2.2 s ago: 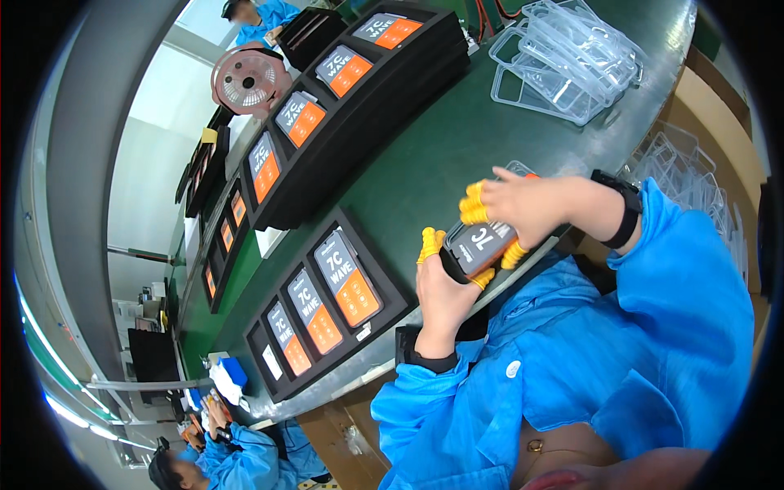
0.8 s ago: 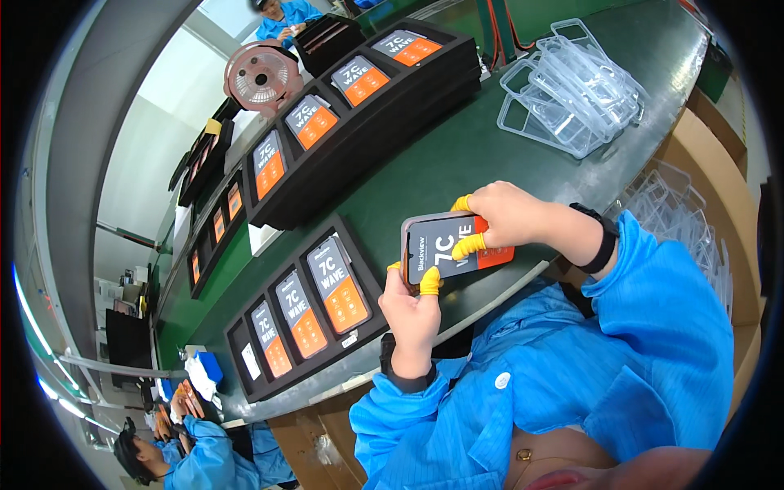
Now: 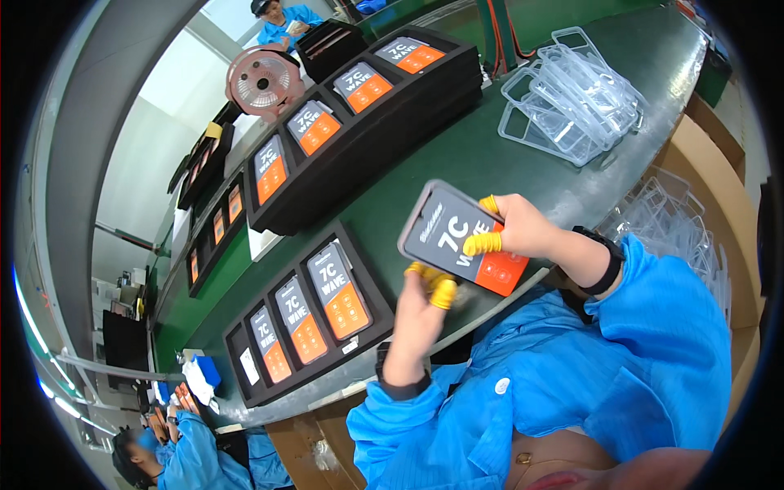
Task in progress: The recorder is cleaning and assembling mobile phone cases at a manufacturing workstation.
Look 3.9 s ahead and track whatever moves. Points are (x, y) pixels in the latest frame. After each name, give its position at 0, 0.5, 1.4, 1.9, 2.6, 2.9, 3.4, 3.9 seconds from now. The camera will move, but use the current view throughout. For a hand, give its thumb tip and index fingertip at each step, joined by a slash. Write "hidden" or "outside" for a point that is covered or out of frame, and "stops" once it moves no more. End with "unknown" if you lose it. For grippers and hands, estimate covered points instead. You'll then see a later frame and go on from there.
phone with 7C Wave screen film: (466, 239) (454, 225) (371, 267) (337, 275) (358, 260) (400, 263) (355, 258) (225, 355)
clear phone case: (463, 238) (453, 223) (375, 260) (341, 270) (364, 256) (409, 259) (361, 255) (224, 356)
left hand: (452, 281)/(437, 259) (482, 282)/(475, 266) (420, 291)/(411, 283) (383, 302)/(381, 296) (358, 321)/(355, 314) (257, 371)/(255, 362) (293, 343)/(295, 329) (224, 377)/(231, 370)
right hand: (466, 250)/(468, 228) (460, 231)/(455, 215) (378, 289)/(377, 255) (339, 295)/(348, 264) (357, 244)/(362, 241) (404, 249)/(407, 244) (356, 246)/(359, 240) (426, 258)/(425, 232)

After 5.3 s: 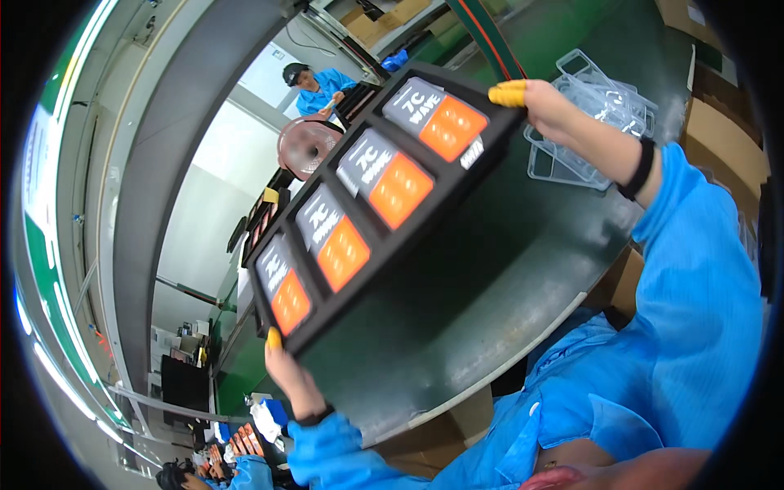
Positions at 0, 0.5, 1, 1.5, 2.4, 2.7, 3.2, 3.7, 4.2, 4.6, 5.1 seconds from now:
phone with 7C Wave screen film: (283, 285) (325, 225) stops
black foam tray: (368, 202) (380, 167) stops
black foam tray: (280, 285) (280, 285) (280, 285) (280, 285) (285, 284) (279, 300) (307, 349) (382, 343) (416, 322) stops
orange phone with screen film: (300, 259) (300, 259) (300, 259) (300, 259) (303, 260) (281, 297) (316, 351) (415, 339) (442, 309) stops
orange phone with screen film: (284, 280) (284, 280) (284, 280) (284, 280) (286, 281) (274, 302) (299, 346) (377, 351) (408, 328) stops
left hand: (275, 336)/(277, 324) (301, 258)/(288, 272) (329, 320)/(316, 332) (297, 314)/(297, 307) (315, 272)/(306, 269) (270, 324)/(272, 323) (294, 393)/(303, 390) (433, 370)/(430, 378) (537, 343)/(539, 324) (545, 363)/(545, 354) (552, 375)/(537, 367)
right hand: (497, 93)/(488, 91) (473, 80)/(473, 73) (484, 266)/(476, 242) (499, 274)/(481, 239) (491, 283)/(478, 235) (482, 291)/(469, 245) (464, 286)/(460, 245) (469, 266)/(466, 248) (556, 344)/(536, 339) (556, 361)/(541, 369) (566, 388)/(543, 393)

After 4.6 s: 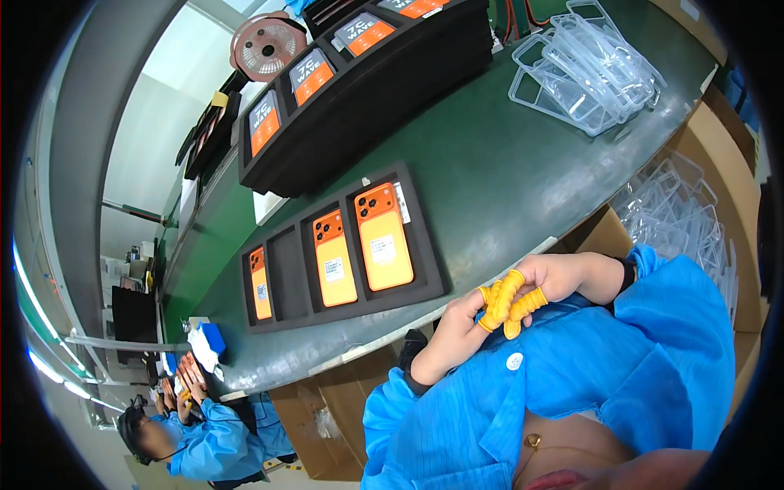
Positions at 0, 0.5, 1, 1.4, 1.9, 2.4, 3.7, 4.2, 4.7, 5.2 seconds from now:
orange phone with screen film: (383, 236) (383, 236) (383, 236) (383, 236) (383, 236) (377, 217) (355, 228) (406, 219) (473, 197) (499, 207)
clear phone case: hidden hidden hidden hidden hidden (556, 56) (499, 176) (494, 225) (529, 201) (529, 201)
left hand: (498, 312)/(500, 301) (505, 326)/(490, 315) (427, 298)/(392, 274) (440, 291)/(403, 260) (438, 269)/(403, 239) (429, 269)/(392, 257) (342, 250)/(341, 232) (403, 257)/(395, 230) (464, 252)/(455, 217) (495, 308)/(486, 266)
right hand: (514, 314)/(495, 319) (521, 348)/(495, 349) (569, 92)/(574, 65) (623, 41)/(641, 44) (603, 43)/(620, 37) (577, 77)/(578, 65) (515, 207)/(494, 189) (515, 251)/(504, 219) (477, 214)/(464, 197) (517, 267)/(489, 233)

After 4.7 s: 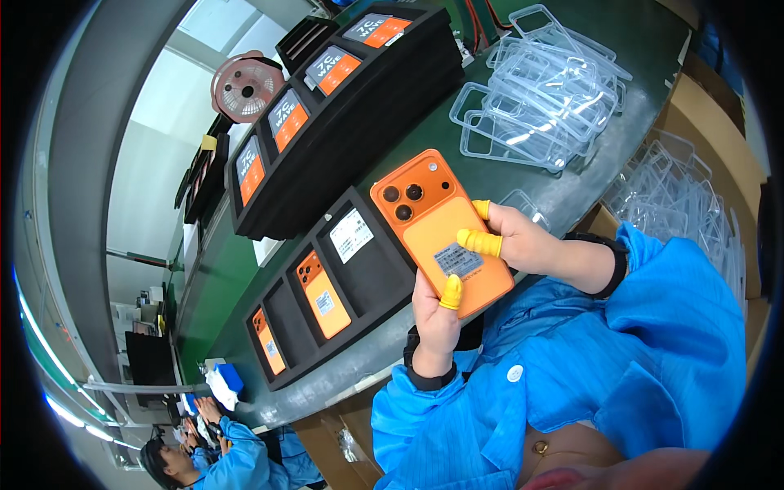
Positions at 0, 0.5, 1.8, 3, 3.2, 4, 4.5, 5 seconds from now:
orange phone with screen film: (442, 235) (444, 244) (415, 249) (443, 219) (443, 230) (448, 268) (462, 258) (482, 246)
white cleaning cloth: hidden hidden hidden (472, 38) (491, 21) (525, 177) (491, 190) (460, 224)
left hand: (453, 278)/(442, 243) (488, 330)/(475, 289) (459, 301)/(449, 273) (450, 289)/(445, 270) (454, 286)/(449, 265) (460, 299)/(456, 273) (487, 323)/(479, 286) (499, 327)/(493, 285)
right hand: (461, 239)/(448, 223) (502, 291)/(473, 259) (501, 204)/(490, 169) (452, 30)/(456, 23) (490, 8)/(496, 7) (516, 171)/(508, 162) (499, 202)/(487, 176) (491, 244)/(478, 233)

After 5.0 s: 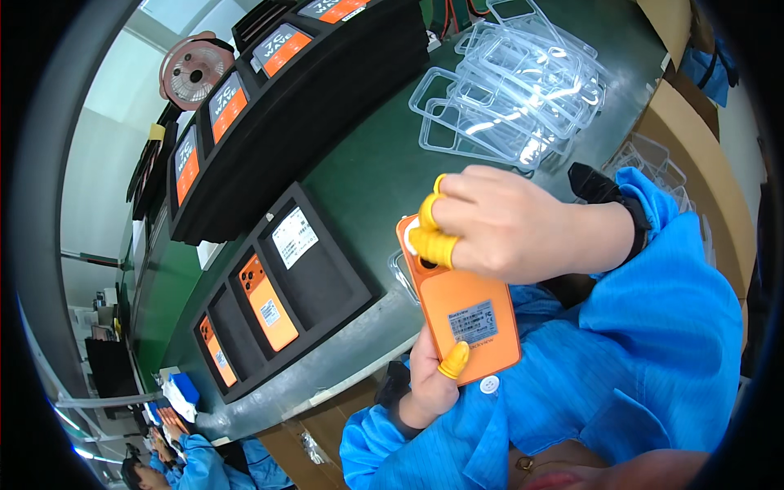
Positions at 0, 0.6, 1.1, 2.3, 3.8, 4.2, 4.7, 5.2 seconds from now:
orange phone with screen film: (461, 298) (449, 296) (430, 293) (430, 297) (454, 261) (440, 270) (409, 276) (411, 283)
clear phone case: (403, 272) hidden hidden hidden (441, 264) (430, 287) (406, 281) (409, 283)
white cleaning cloth: (419, 235) (416, 252) (478, 210) (414, 210) (445, 40) stops
left hand: (465, 348)/(455, 299) (457, 345)/(444, 299) (442, 349)/(424, 305) (436, 345)/(423, 301) (434, 295)/(388, 248) (444, 314)/(364, 273) (412, 308)/(384, 291) (395, 311)/(375, 297)
right hand: (457, 260)/(441, 248) (463, 274)/(457, 253) (520, 247)/(487, 233) (457, 244)/(449, 230) (487, 269)/(462, 255) (470, 303)/(428, 224) (431, 300)/(419, 216) (430, 286)/(425, 237)

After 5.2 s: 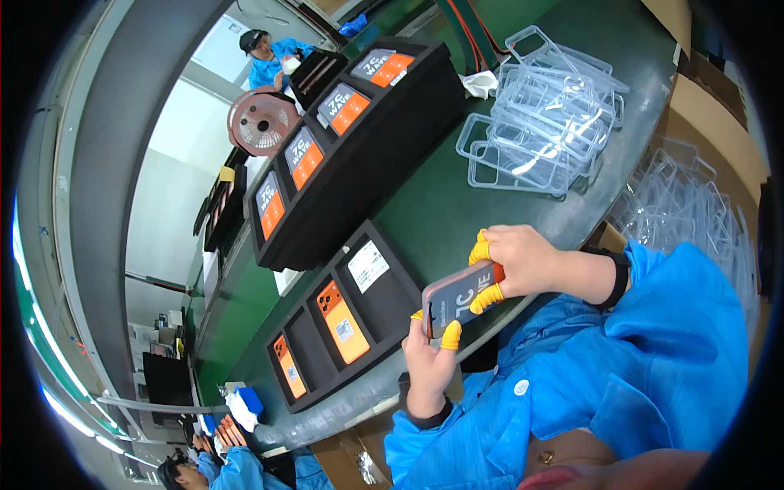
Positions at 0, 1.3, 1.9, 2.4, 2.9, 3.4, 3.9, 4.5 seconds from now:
orange phone with screen film: (466, 296) (368, 286) (379, 286) stops
orange phone with screen film: (342, 322) (342, 322) (341, 318) (339, 322) (342, 313) (348, 300) (462, 246) (490, 272)
clear phone case: (463, 295) (368, 286) (379, 286) stops
clear phone case: hidden hidden (492, 121) (497, 267) (497, 267) (492, 270) (495, 276) (498, 282)
left hand: (453, 320)/(436, 309) (388, 318)/(395, 310) (348, 340)/(335, 347) (350, 340)/(344, 337) (353, 335)/(345, 331) (362, 334)/(351, 331) (481, 307)/(461, 298) (487, 311)/(449, 271)
right hand: (482, 299)/(477, 258) (524, 173)/(526, 136) (527, 146)/(517, 123) (521, 290)/(510, 289) (519, 290)/(510, 287) (495, 294)/(478, 268) (475, 234)/(468, 228) (512, 266)/(506, 251)

